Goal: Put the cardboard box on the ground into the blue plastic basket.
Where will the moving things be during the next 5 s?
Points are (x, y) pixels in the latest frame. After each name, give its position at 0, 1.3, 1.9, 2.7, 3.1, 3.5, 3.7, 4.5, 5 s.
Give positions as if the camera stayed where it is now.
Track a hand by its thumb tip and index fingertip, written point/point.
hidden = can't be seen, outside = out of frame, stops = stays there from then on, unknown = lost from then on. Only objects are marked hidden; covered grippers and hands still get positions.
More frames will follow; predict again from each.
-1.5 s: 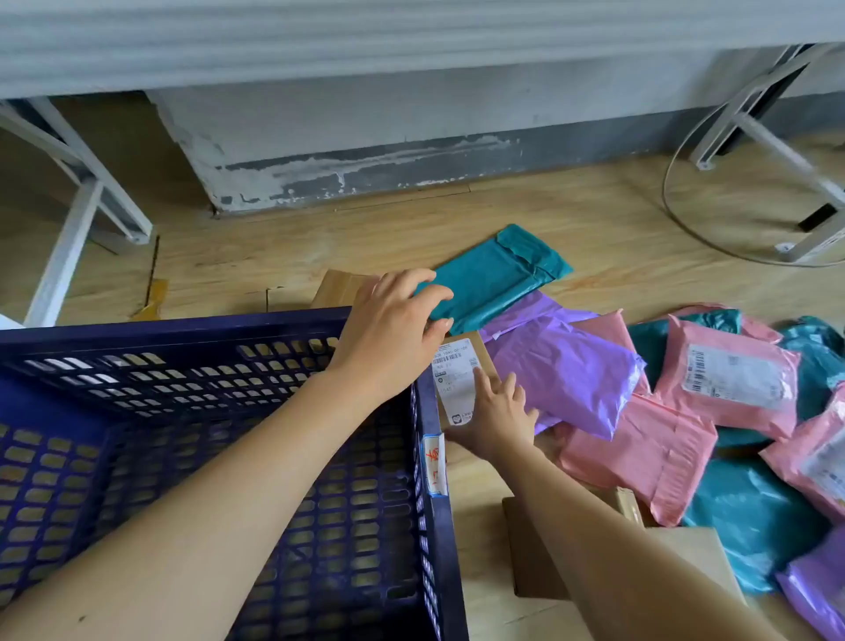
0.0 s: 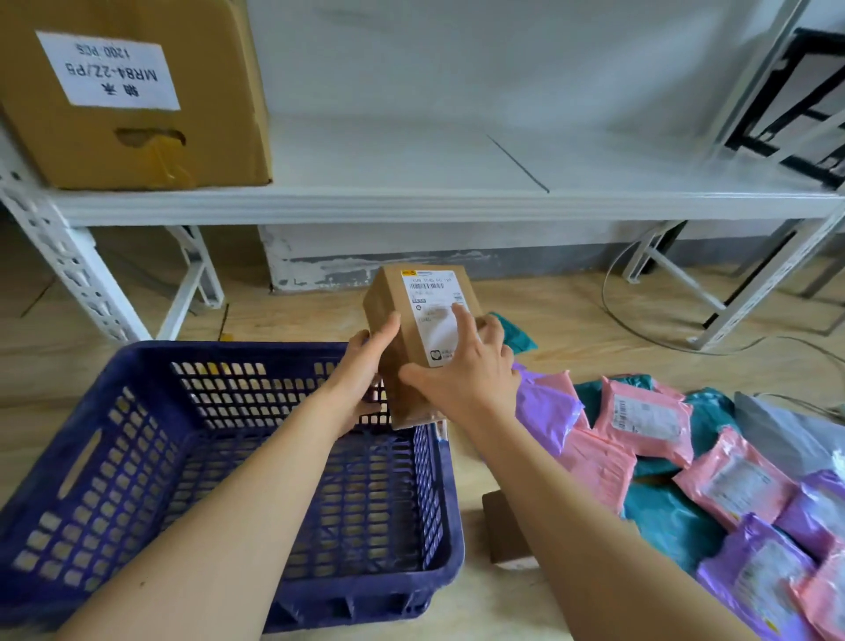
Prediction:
cardboard box with yellow-marked label: (422, 337) (393, 441) (395, 440) (393, 458) stops
cardboard box with white label: (623, 565) (623, 565) (623, 565) (623, 565) (623, 565) (623, 565) (623, 565) (630, 563) (650, 519)
cardboard box with blue-marked label: (506, 529) (506, 529) (506, 529) (506, 529) (506, 529) (506, 529) (545, 521) (565, 537) (544, 533)
left hand: (408, 311)/(385, 328) (382, 458)/(385, 439) (388, 456)/(370, 432) (406, 368)/(416, 357) (517, 417)/(528, 403) (536, 485)/(544, 465) (527, 492)/(534, 470) (563, 525)/(578, 500) (569, 494)/(576, 454)
right hand: (404, 370)/(456, 304) (397, 444)/(406, 424) (386, 439)/(391, 422) (470, 375)/(448, 367) (558, 422)/(537, 412) (573, 531)/(557, 467) (577, 554)/(547, 469) (609, 585)/(646, 526) (626, 509)/(657, 474)

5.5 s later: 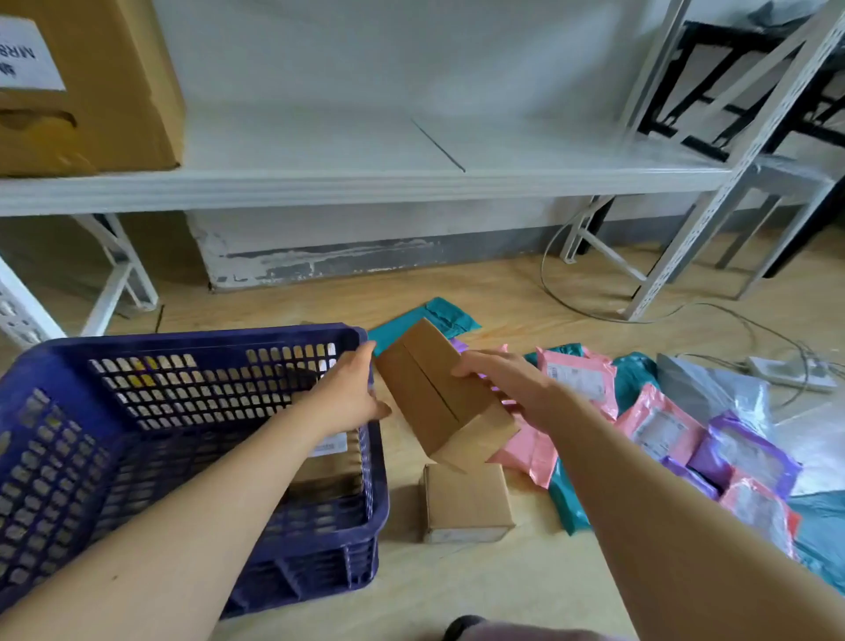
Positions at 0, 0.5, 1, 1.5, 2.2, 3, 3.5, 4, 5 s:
cardboard box with white label: (442, 394) (321, 416) (251, 425) (242, 470) (303, 498) (308, 504) stops
cardboard box with red-marked label: (308, 323) (308, 323) (308, 323) (308, 323) (308, 323) (308, 323) (308, 323) (308, 323) (321, 342)
left hand: (399, 411)/(378, 336) (280, 420)/(298, 383) (249, 399)/(244, 391) (248, 455)/(248, 445) (293, 503)/(290, 505) (278, 441)/(269, 419) (284, 302)/(290, 283) (305, 298)/(306, 284) (331, 344)/(313, 305)
right hand: (447, 372)/(451, 375) (359, 369)/(363, 382) (267, 373)/(289, 397) (256, 447)/(260, 426) (320, 446)/(315, 450) (314, 403)/(295, 398) (342, 299)/(323, 297) (354, 300)/(340, 294) (356, 348)/(335, 341)

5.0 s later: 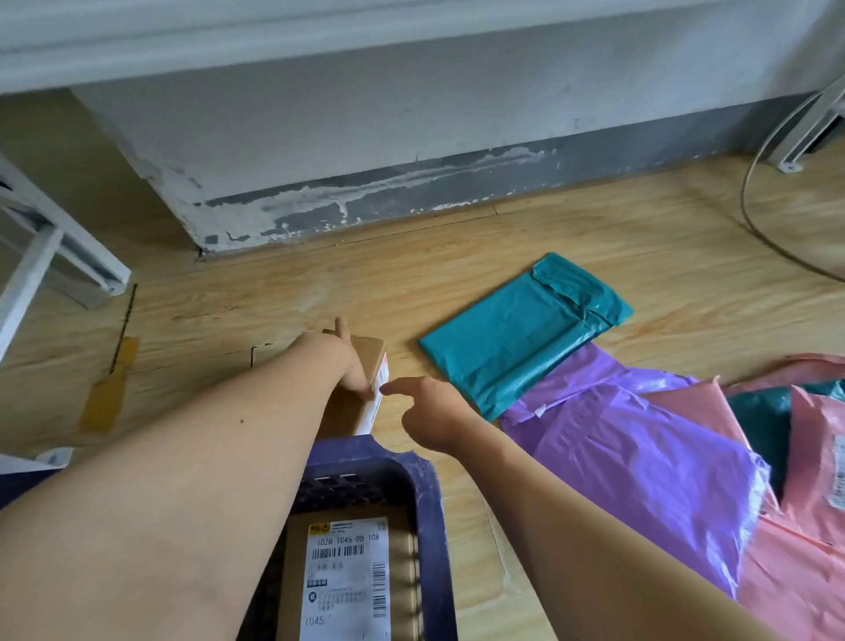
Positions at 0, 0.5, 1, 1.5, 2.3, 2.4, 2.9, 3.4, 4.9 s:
cardboard box with red-marked label: (354, 386) (376, 349) (405, 204) hidden outside outside outside outside outside
left hand: (373, 387)/(339, 305) (383, 362)/(356, 285) (398, 287)/(342, 106) unknown
right hand: (420, 411)/(379, 384) (458, 394)/(430, 354) (488, 367)/(468, 283) unknown

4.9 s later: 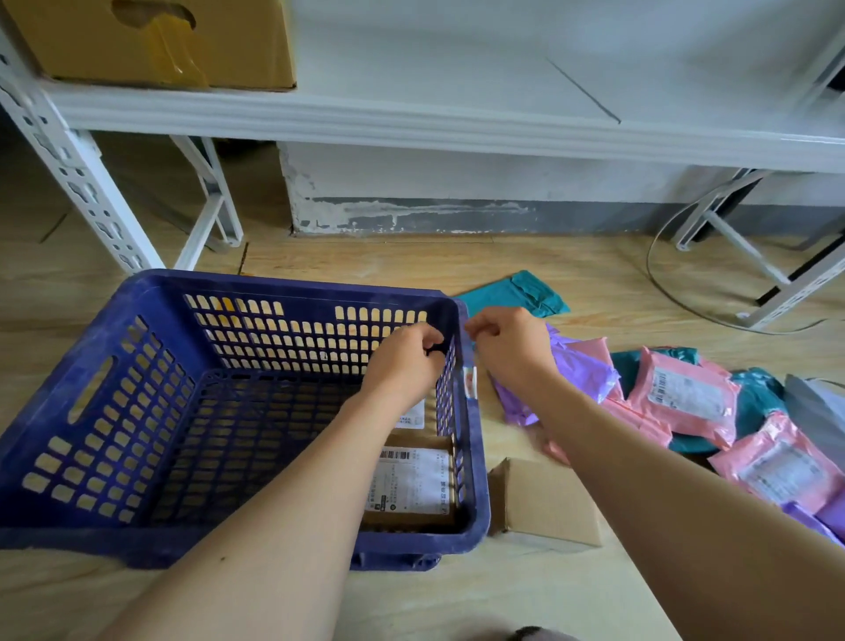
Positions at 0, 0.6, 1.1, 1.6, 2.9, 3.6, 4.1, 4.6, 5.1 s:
cardboard box with blue-marked label: (545, 502) (545, 502) (528, 511) (543, 503) (423, 339) (419, 374) (424, 384) (421, 379) (421, 374)
left hand: (436, 346)/(441, 329) (545, 435)/(549, 410) (526, 459)/(529, 432) (541, 429)/(534, 398) (393, 307)/(406, 318) (414, 365)/(416, 352) (379, 377)/(393, 361) (385, 371)/(375, 356) (403, 360)/(405, 336)
right hand: (490, 331)/(464, 324) (586, 434)/(570, 418) (547, 538)/(527, 449) (543, 506)/(552, 425) (439, 315)/(424, 315) (417, 373)/(436, 336) (432, 356)/(432, 349) (445, 354)/(425, 337) (458, 359)/(442, 338)

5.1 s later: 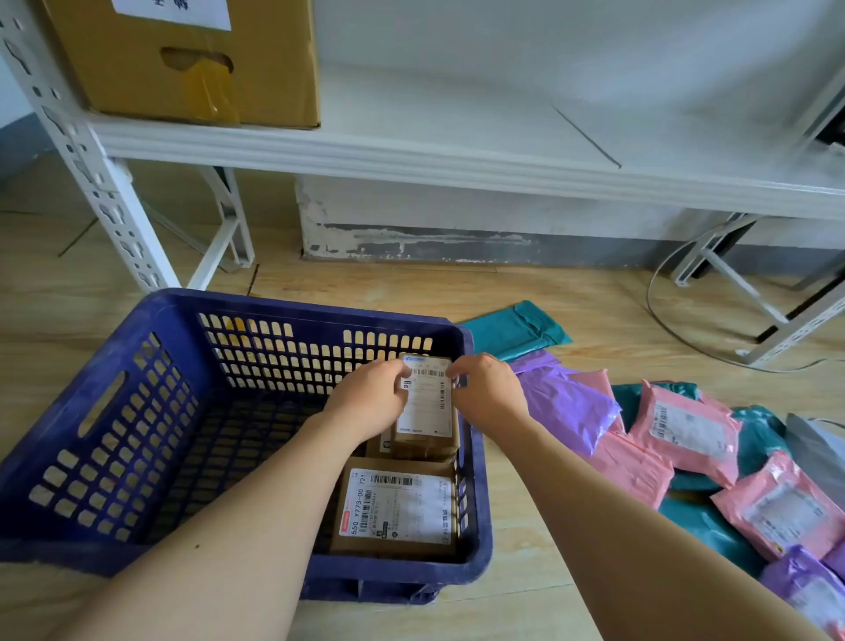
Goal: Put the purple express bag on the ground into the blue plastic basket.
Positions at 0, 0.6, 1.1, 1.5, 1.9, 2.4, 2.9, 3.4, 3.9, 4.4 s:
purple express bag: (570, 406) (570, 406) (570, 406) (570, 406) (570, 406) (574, 404) (548, 398) (521, 394) (514, 384) (541, 368)
purple express bag: (524, 419) (524, 419) (524, 419) (524, 419) (524, 419) (524, 419) (524, 419) (524, 419) (556, 396) (589, 399)
left hand: (407, 385)/(410, 361) (498, 404)/(508, 375) (583, 439)/(587, 398) (590, 453)/(597, 414) (565, 442)/(565, 406) (564, 413)/(542, 388) (563, 364)/(552, 398) (503, 393)/(503, 387) (495, 385)/(497, 379) (513, 374)/(519, 366)
right hand: (462, 386)/(446, 364) (567, 403)/(543, 392) (672, 439)/(646, 424) (639, 487)/(627, 465) (597, 445)/(609, 435) (580, 433)/(589, 431) (591, 455)/(581, 439) (577, 449)/(574, 431) (551, 428)/(554, 420) (609, 416)/(593, 398)

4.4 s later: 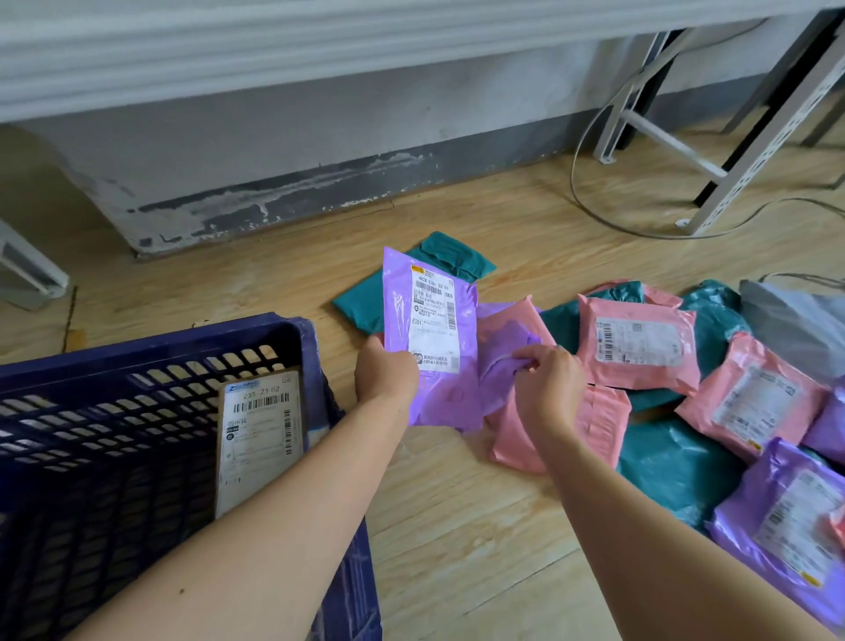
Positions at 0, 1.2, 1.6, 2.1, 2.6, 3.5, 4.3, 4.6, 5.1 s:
purple express bag: (430, 337) outside outside outside (33, 546) (52, 551) (51, 554) (26, 567) (13, 546)
purple express bag: (502, 359) outside outside outside (118, 518) (152, 520) (172, 506) (133, 528) outside
left hand: (389, 362)/(401, 344) outside outside outside outside (2, 602)/(50, 503) outside/(75, 500) (21, 574)/(38, 509) outside/(18, 433)
right hand: (533, 372)/(511, 351) (28, 195)/(32, 228) outside outside (45, 574)/(48, 564) (127, 571)/(128, 530) (154, 577)/(129, 517) (84, 575)/(108, 524) (50, 486)/(47, 442)

